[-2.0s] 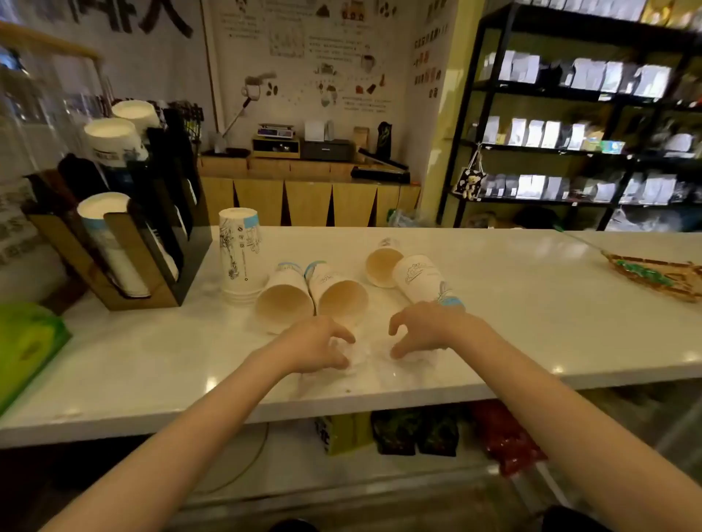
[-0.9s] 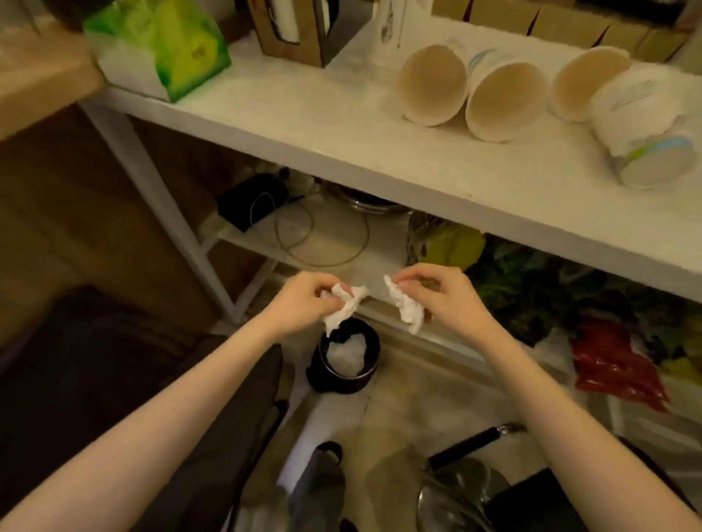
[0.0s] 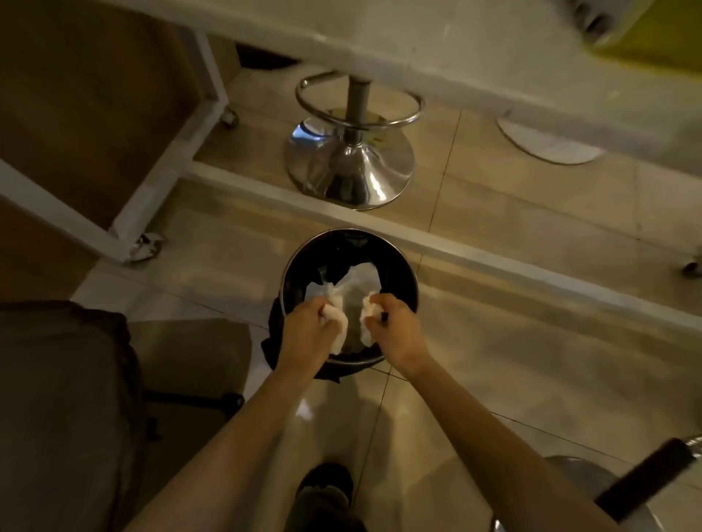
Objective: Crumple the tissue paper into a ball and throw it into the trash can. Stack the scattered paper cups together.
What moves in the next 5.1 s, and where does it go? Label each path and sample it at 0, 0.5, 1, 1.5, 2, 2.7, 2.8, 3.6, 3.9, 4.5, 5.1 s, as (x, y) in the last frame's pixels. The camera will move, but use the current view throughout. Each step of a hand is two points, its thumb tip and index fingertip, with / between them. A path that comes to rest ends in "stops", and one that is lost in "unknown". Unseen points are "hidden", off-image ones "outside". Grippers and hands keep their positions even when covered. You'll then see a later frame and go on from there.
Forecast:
left hand: (332, 317)/(334, 314) (350, 328)/(336, 292) unknown

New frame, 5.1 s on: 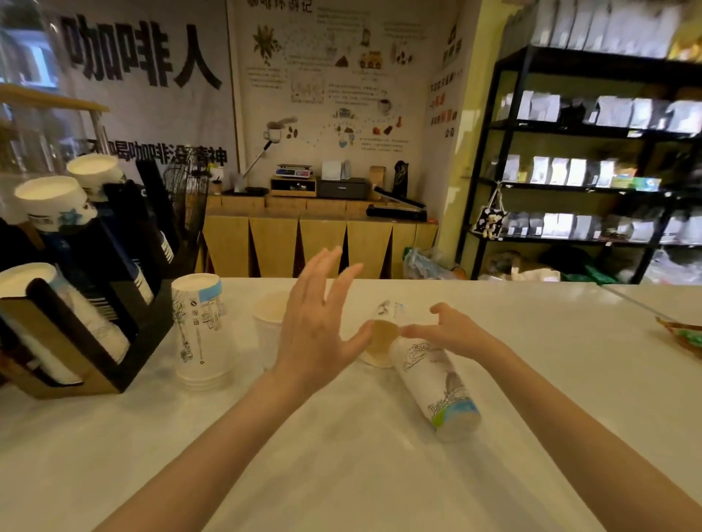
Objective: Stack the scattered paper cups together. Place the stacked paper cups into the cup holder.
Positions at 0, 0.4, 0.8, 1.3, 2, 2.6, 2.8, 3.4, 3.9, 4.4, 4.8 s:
white printed paper cup: (272, 327) (272, 327) (272, 327) (272, 327) (283, 350) (282, 351) (280, 350) (280, 306) (225, 213) (182, 226) (186, 283)
white printed paper cup: (382, 335) (394, 319) (387, 328) (333, 250) (289, 301) hidden hidden hidden hidden hidden hidden
white printed paper cup: (434, 384) (453, 388) (473, 364) (418, 310) (337, 193) (294, 271) (286, 287) (268, 244) hidden hidden hidden
left hand: (377, 315)/(354, 263) (419, 310)/(392, 296) (411, 345)/(375, 299) (363, 208)/(326, 174) (328, 309)/(300, 274) (318, 323)/(272, 262) (314, 320)/(265, 262) (289, 266)/(247, 217) (185, 239)/(161, 216) (198, 283)/(174, 267) (211, 330)/(183, 317)
right hand: (398, 329)/(430, 309) (421, 361)/(449, 350) (447, 338)/(471, 335) (401, 295)/(422, 272) (331, 190)/(379, 145) (283, 292)/(310, 234) (285, 300)/(300, 268) (273, 351)/(279, 311) (257, 202)/(274, 171) (177, 194)/(201, 160) (170, 258)/(194, 224)

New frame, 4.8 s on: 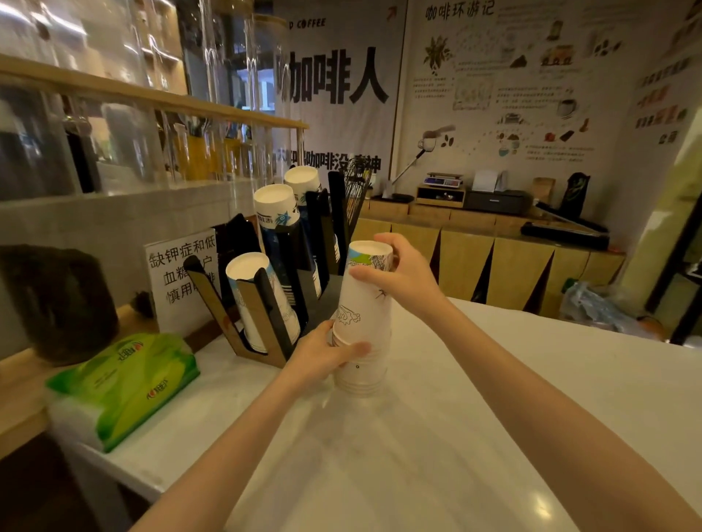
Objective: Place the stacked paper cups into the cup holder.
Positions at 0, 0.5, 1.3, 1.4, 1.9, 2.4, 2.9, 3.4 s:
white printed paper cup: (365, 294) (364, 312) (363, 288) (362, 261) (285, 136) (220, 180) (229, 231) (237, 249)
short stack of printed paper cups: (361, 378) (362, 383) (361, 368) (357, 342) (278, 245) (227, 269) (236, 313) (234, 325)
left hand: (372, 341)/(346, 319) (370, 361)/(347, 332) (371, 353)/(351, 309) (370, 326)/(343, 279) (289, 202)/(273, 170) (233, 242)/(230, 211) (241, 278)/(238, 250) (249, 252)/(225, 216)
right hand: (351, 266)/(373, 235) (351, 292)/(373, 255) (363, 323)/(373, 301) (363, 299)/(372, 276) (282, 183)/(307, 164) (213, 213)/(246, 195) (260, 239)/(258, 242) (279, 261)/(273, 272)

